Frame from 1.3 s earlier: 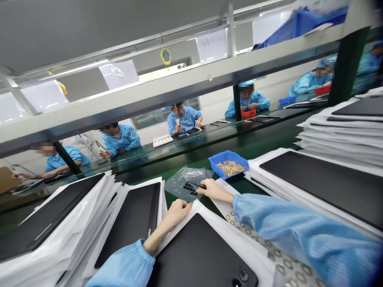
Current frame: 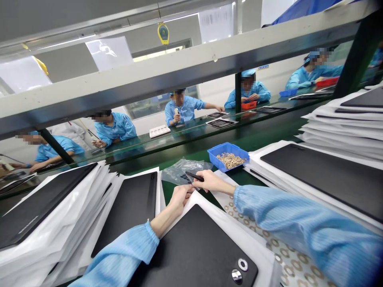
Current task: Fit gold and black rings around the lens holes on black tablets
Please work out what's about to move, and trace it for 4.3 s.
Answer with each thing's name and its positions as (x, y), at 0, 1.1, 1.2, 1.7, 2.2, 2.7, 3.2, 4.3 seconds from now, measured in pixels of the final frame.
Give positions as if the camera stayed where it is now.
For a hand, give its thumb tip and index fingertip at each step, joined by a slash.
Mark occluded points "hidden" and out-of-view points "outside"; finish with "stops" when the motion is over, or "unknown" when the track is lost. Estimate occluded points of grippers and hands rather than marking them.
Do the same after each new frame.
black tweezers: (194, 176) (193, 179) (192, 181) (198, 171) (231, 210) (241, 235) (239, 242) (259, 228)
small black lens ring: hidden hidden hidden hidden (229, 233) (243, 264) (244, 266) (242, 262)
left hand: (192, 182)/(194, 183) (193, 183)/(194, 184) (193, 183)/(193, 184) (192, 186)/(192, 188) (218, 246)/(216, 250) (218, 244)/(216, 250) (219, 244)/(215, 252) (221, 265)/(243, 271)
right hand: (192, 183)/(196, 185) (191, 185)/(193, 186) (191, 187)/(192, 186) (193, 181)/(192, 180) (228, 226)/(233, 231) (248, 260)/(250, 264) (245, 258)/(260, 261) (238, 235)/(251, 245)

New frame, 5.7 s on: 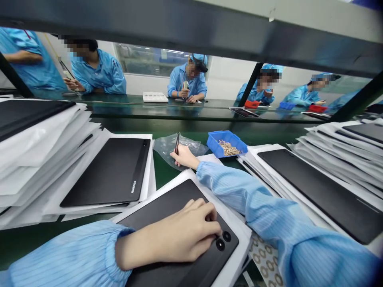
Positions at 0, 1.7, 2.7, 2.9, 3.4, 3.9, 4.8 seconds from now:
black tweezers: (177, 147) (255, 158) (240, 161) (241, 161) (252, 176) (252, 207) (252, 208)
black tablet with white foam sheet: (177, 238) (111, 167) (104, 168) stops
gold adhesive ring: hidden hidden hidden hidden (234, 195) (235, 231) (234, 231)
left hand: (209, 236)/(221, 240) (119, 136)/(115, 132) (221, 188)/(224, 182) (222, 188)/(224, 182) (221, 185)/(223, 183) (216, 252)/(231, 248) (216, 250)/(232, 248)
right hand: (168, 152)/(171, 155) (249, 140)/(240, 171) (228, 161)/(233, 166) (230, 161)/(234, 165) (238, 175)/(238, 180) (241, 203)/(241, 212) (239, 205)/(242, 213)

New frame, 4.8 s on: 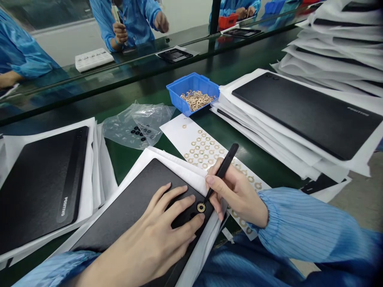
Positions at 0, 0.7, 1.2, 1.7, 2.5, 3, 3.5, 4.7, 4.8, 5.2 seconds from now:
black tweezers: (222, 171) (224, 172) (229, 176) (231, 177) (239, 192) (199, 59) (153, 120) (141, 130) (142, 131) (144, 132)
gold adhesive ring: (201, 207) (201, 207) (201, 205) (201, 205) (204, 222) hidden hidden hidden hidden hidden
left hand: (185, 232)/(205, 221) (188, 231)/(205, 218) (189, 227)/(206, 208) (189, 227)/(207, 210) (189, 231)/(196, 212) (189, 231)/(194, 221) (171, 201)/(170, 205) (142, 132)/(146, 132) stops
right hand: (205, 176)/(212, 180) (206, 178)/(212, 183) (210, 181)/(215, 189) (214, 182)/(215, 189) (218, 201)/(223, 205) (191, 67)/(191, 69) (151, 126)/(160, 129) (139, 136)/(138, 130) (140, 137)/(139, 132) (140, 139)/(141, 135)

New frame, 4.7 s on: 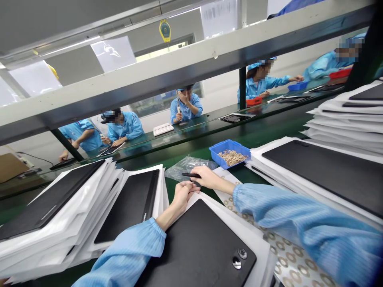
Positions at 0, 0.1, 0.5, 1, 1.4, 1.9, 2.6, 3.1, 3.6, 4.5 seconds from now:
black tweezers: (191, 175) (192, 176) (192, 178) (198, 170) (198, 171) (249, 227) (246, 237) (280, 235) (278, 236) (281, 244)
left hand: (192, 177)/(194, 178) (193, 177)/(194, 178) (193, 178)/(195, 179) (193, 181)/(194, 183) (201, 217)/(198, 219) (215, 231)/(211, 238) (215, 233)/(212, 240) (220, 260)/(244, 256) stops
right hand: (190, 180)/(189, 176) (190, 181)/(189, 177) (190, 182)/(190, 179) (192, 179)/(193, 177) (199, 186)/(202, 188) (244, 249)/(248, 252) (243, 249)/(256, 255) (258, 231)/(253, 236) (256, 232)/(257, 240) (250, 238)/(251, 244)

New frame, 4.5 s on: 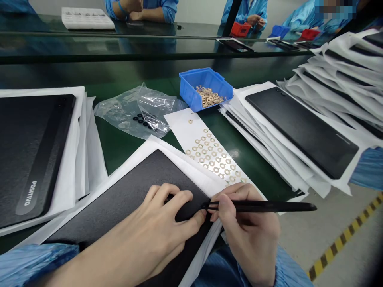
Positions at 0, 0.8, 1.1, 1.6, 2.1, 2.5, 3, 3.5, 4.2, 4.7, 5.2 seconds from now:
black tweezers: (262, 206) (259, 202) (258, 201) (255, 198) (254, 197) (256, 197) (251, 191) (252, 192) (311, 172) (127, 95) (136, 79)
left hand: (178, 221)/(205, 211) (180, 224)/(203, 215) (182, 225)/(206, 215) (181, 226)/(207, 214) (183, 224)/(207, 213) (183, 224)/(206, 213) (180, 223)/(206, 213) (178, 224)/(207, 215) (185, 223)/(190, 220) (187, 229)/(184, 222) (179, 211)/(180, 203)
right hand: (220, 196)/(223, 206) (218, 197)/(220, 210) (219, 195)/(221, 208) (218, 193)/(219, 205) (217, 194)/(218, 208) (219, 194)/(219, 205) (215, 192)/(216, 207) (218, 194)/(219, 205) (249, 184)/(249, 196) (115, 102)/(122, 107) (130, 93)/(137, 108)

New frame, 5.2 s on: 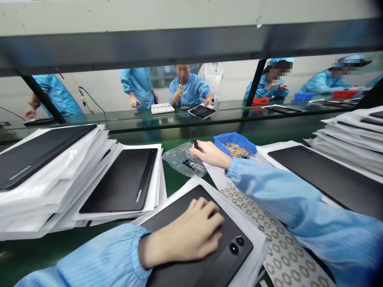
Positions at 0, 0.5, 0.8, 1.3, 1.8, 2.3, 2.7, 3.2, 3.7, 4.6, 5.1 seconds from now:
black tweezers: (196, 144) (223, 182) (214, 186) (234, 167) (267, 171) (258, 163) (257, 164) (258, 163) (258, 165) (255, 204) (256, 204)
black tablet with white foam sheet: (191, 241) (191, 241) (192, 239) (145, 182) (124, 171) (117, 172) stops
small black lens ring: (240, 241) (240, 241) (239, 241) (186, 146) hidden hidden hidden hidden hidden hidden hidden
gold adhesive ring: hidden hidden hidden hidden hidden hidden hidden hidden (236, 178) (242, 226) (241, 227)
left hand: (217, 233)/(218, 227) (192, 187)/(189, 189) (190, 184)/(191, 192) (141, 135)/(139, 134) (144, 147)/(141, 142) (240, 196)/(241, 184) (240, 195)/(241, 184) (240, 195)/(242, 184) (240, 195)/(241, 184) (220, 249)/(243, 246) (221, 249)/(242, 245)
right hand: (191, 150)/(193, 157) (215, 185)/(225, 192) (209, 190)/(219, 196) (221, 170)/(222, 183) (255, 157)/(257, 176) (245, 162)/(248, 168) (245, 163)/(247, 169) (244, 163)/(247, 168) (244, 163)/(246, 170) (244, 200)/(247, 210) (243, 201)/(246, 212)

